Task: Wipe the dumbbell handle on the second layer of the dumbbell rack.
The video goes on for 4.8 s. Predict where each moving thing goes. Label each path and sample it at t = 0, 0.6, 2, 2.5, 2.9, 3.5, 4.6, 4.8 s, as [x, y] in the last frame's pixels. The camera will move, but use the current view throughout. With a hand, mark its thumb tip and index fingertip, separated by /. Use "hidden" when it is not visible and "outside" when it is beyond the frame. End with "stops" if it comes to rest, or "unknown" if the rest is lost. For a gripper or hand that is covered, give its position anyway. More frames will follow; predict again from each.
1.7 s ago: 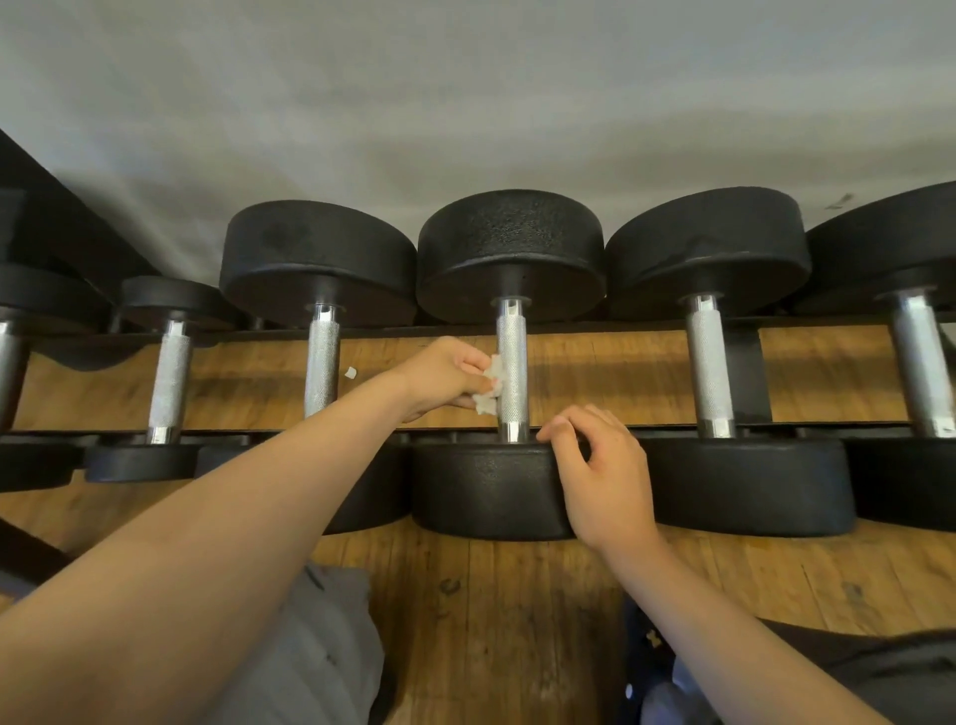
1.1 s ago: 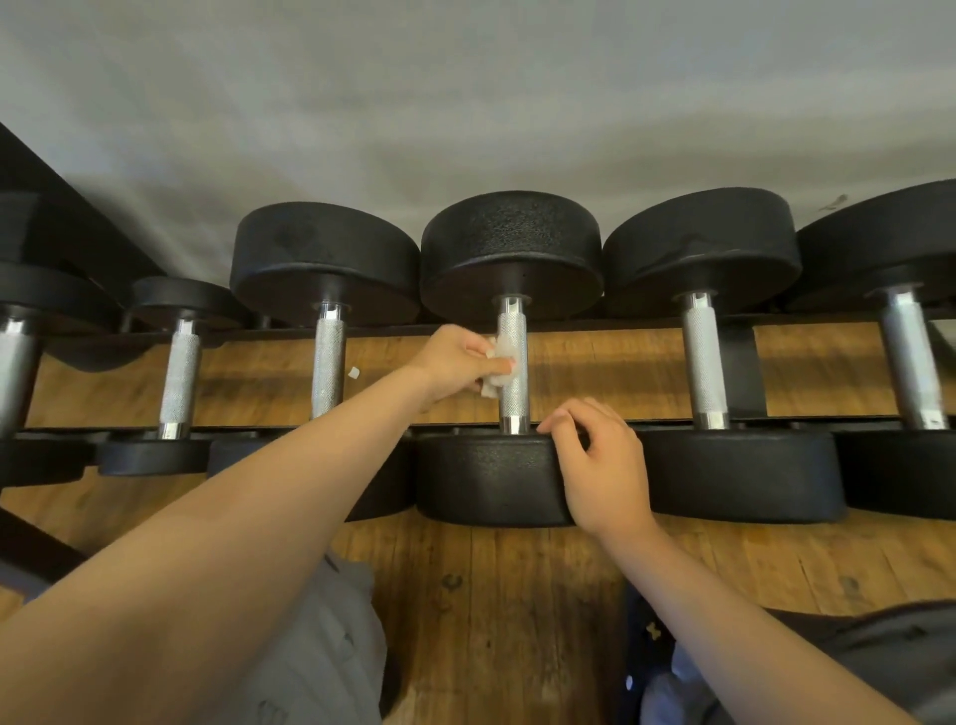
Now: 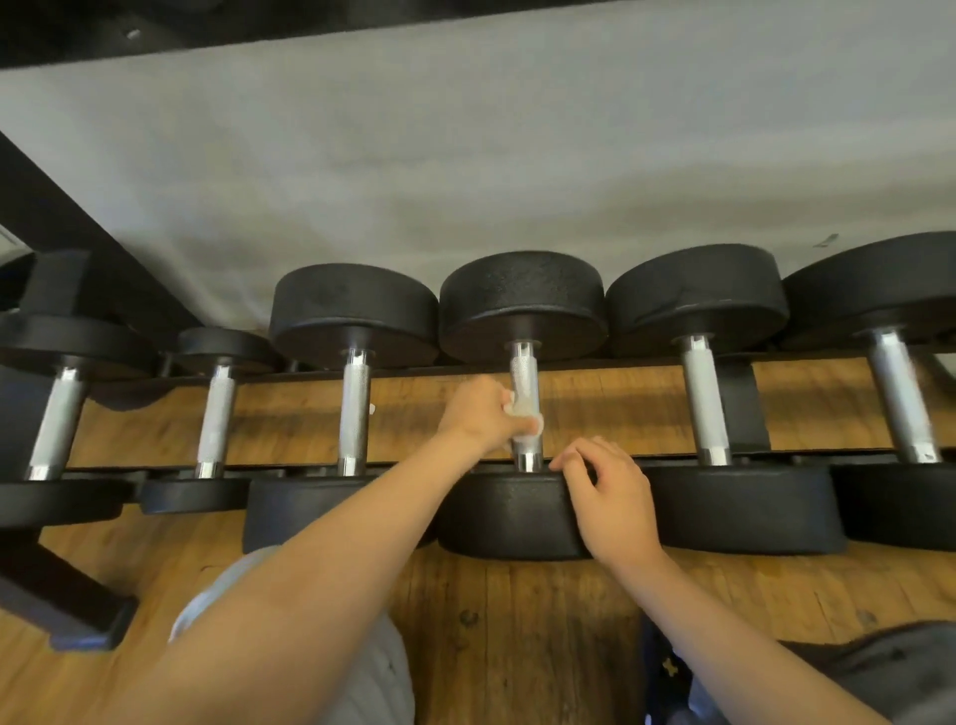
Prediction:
crumpled white wipe: [524, 414] [529, 410] [528, 362] [539, 358] [538, 358] [533, 355] [530, 360] [534, 368]
left hand: [538, 426]/[517, 423] [530, 413]/[520, 393] [514, 402]/[523, 425] [518, 406]/[524, 425] [520, 407]/[524, 423] [522, 408]/[524, 427] [513, 415]/[521, 426] [510, 419]/[520, 428]
right hand: [566, 451]/[551, 472] [524, 406]/[527, 399] [520, 349]/[531, 350] [534, 344]/[542, 352] [541, 345]/[540, 346] [532, 350]/[539, 349] [524, 356]/[519, 373] [533, 364]/[530, 383]

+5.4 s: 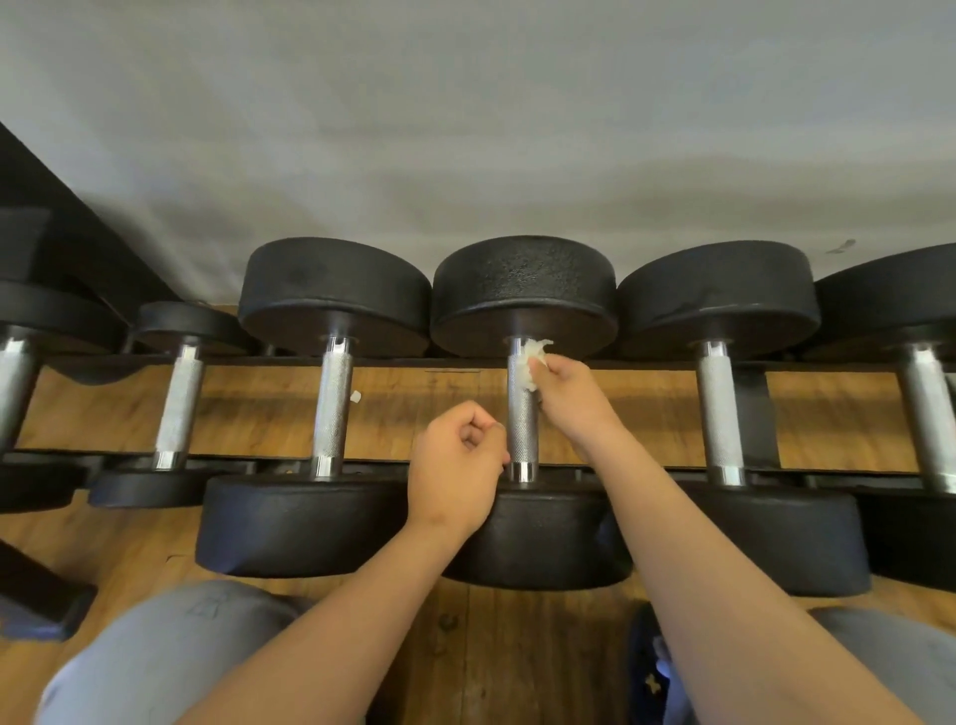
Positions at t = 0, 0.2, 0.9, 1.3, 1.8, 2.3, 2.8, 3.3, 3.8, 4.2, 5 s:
crumpled white wipe: [532, 363] [531, 388] [534, 397] [529, 366] [531, 411] [529, 425] [533, 419] [534, 431] [536, 448] [535, 457] [530, 355]
right hand: [530, 356]/[524, 387] [528, 385]/[531, 414] [530, 389]/[525, 411] [528, 358]/[520, 370] [526, 403]/[524, 425] [519, 420]/[519, 444] [524, 416]/[517, 439] [523, 434]/[530, 457] [530, 463]/[545, 454] [531, 469]/[540, 473] [532, 353]/[531, 360]

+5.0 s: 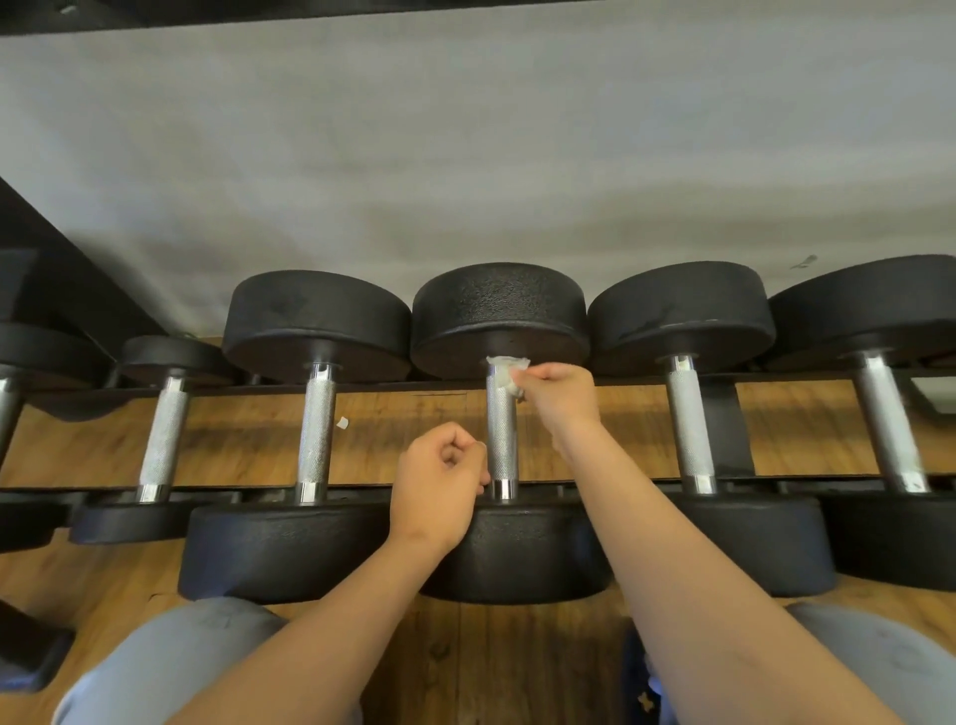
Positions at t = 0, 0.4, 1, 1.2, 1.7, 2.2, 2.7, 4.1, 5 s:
crumpled white wipe: [509, 374] [529, 452] [847, 446] [821, 417] [641, 302] [602, 310] [776, 291] [683, 369] [682, 363]
left hand: [474, 444]/[485, 461] [469, 440]/[480, 458] [643, 498]/[646, 474] [705, 492]/[710, 476] [703, 451]/[722, 469] [682, 471]/[705, 486] stops
right hand: [511, 372]/[510, 378] [536, 461]/[543, 461] [858, 460]/[863, 460] [830, 428]/[833, 422] [662, 322]/[648, 306] [649, 353]/[612, 331] [770, 322]/[769, 276] [693, 375]/[689, 367] [680, 360]/[688, 364]

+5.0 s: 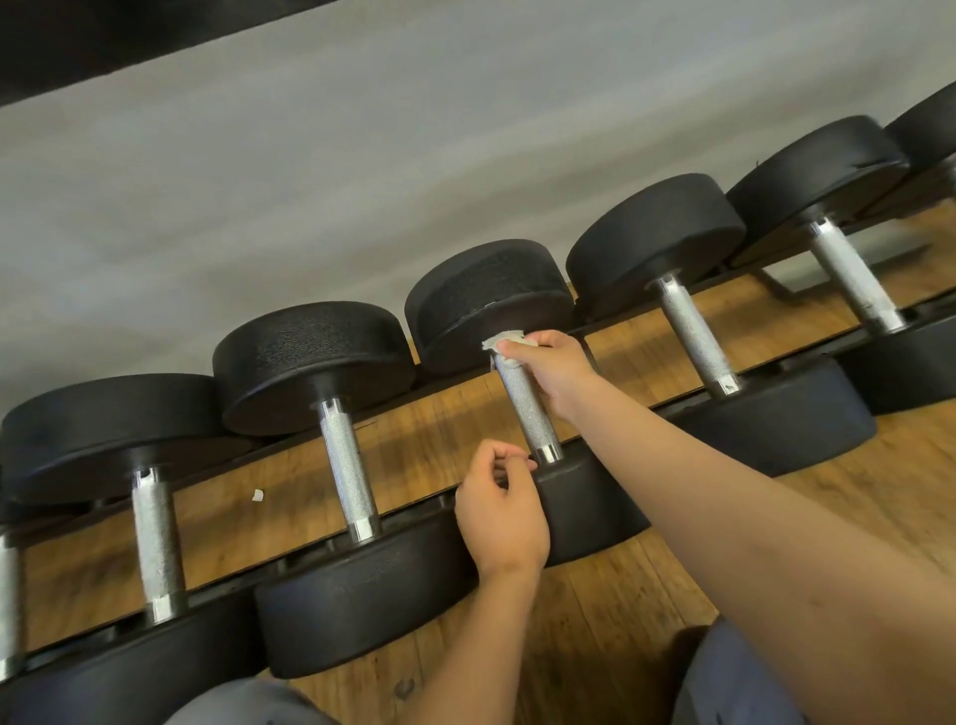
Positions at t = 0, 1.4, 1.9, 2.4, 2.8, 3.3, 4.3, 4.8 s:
crumpled white wipe: [505, 345] [501, 357] [509, 343] [519, 346] [520, 352] [518, 355] [529, 366] [533, 373]
right hand: [497, 344]/[514, 343] [520, 332]/[511, 344] [508, 331]/[511, 357] [520, 336]/[513, 349] [520, 344]/[518, 357] [521, 342]/[514, 360] [523, 358]/[525, 373] [528, 366]/[539, 381]

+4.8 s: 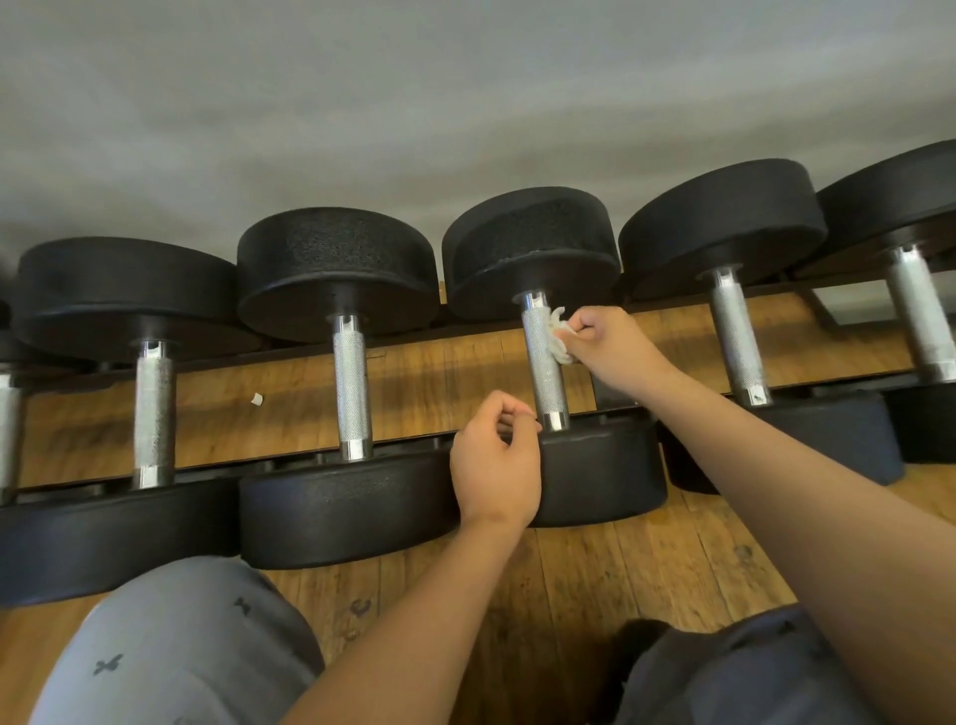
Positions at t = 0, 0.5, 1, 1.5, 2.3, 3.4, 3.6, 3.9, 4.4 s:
crumpled white wipe: [559, 338] [559, 346] [561, 361] [565, 368] [573, 407] [550, 411] [528, 403] [550, 416] [541, 383]
right hand: [556, 330]/[564, 347] [558, 339]/[564, 352] [556, 353]/[566, 367] [558, 363]/[567, 372] [566, 408]/[573, 411] [558, 415]/[557, 408] [537, 406]/[536, 398] [554, 420]/[552, 410] [547, 384]/[551, 378]

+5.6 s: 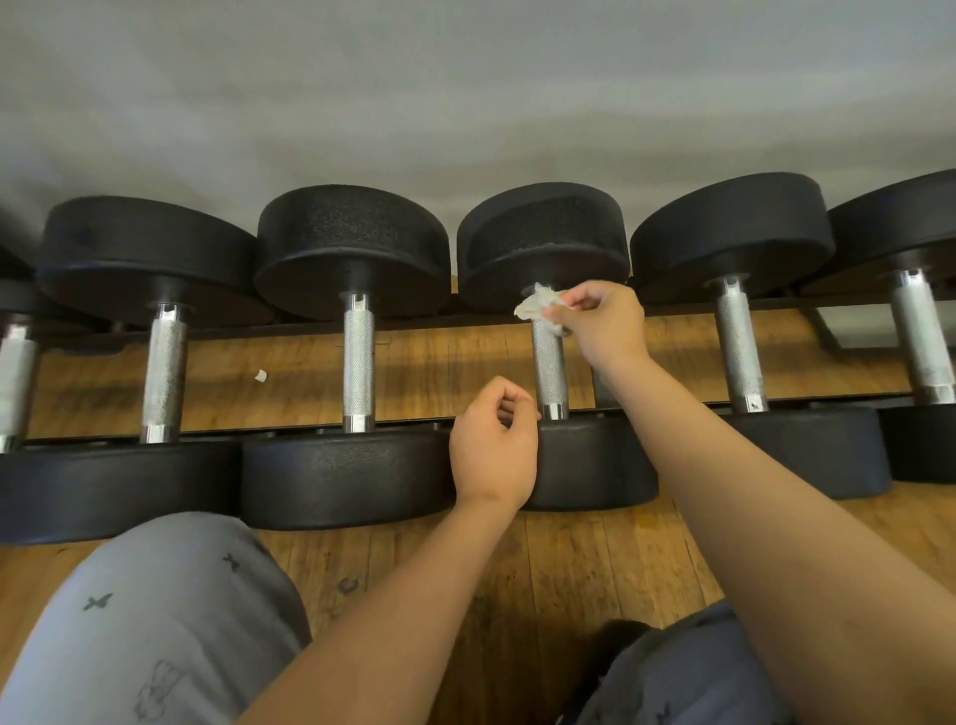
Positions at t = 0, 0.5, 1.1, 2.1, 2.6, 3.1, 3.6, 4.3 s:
crumpled white wipe: [541, 306] [547, 298] [571, 350] [559, 402] [534, 393] [533, 402] [537, 406] [551, 400]
left hand: [522, 396]/[536, 407] [521, 398]/[536, 409] [523, 396]/[536, 407] [571, 398]/[563, 390] [537, 395]/[540, 403] [519, 399]/[533, 391] [531, 421]/[538, 395] [527, 422]/[554, 404]
right hand: [546, 305]/[553, 304] [551, 295]/[555, 292] [570, 363]/[564, 365] [579, 388]/[557, 382] [610, 376]/[587, 377] [604, 374]/[584, 384] [601, 378]/[585, 390] [603, 378]/[583, 392]

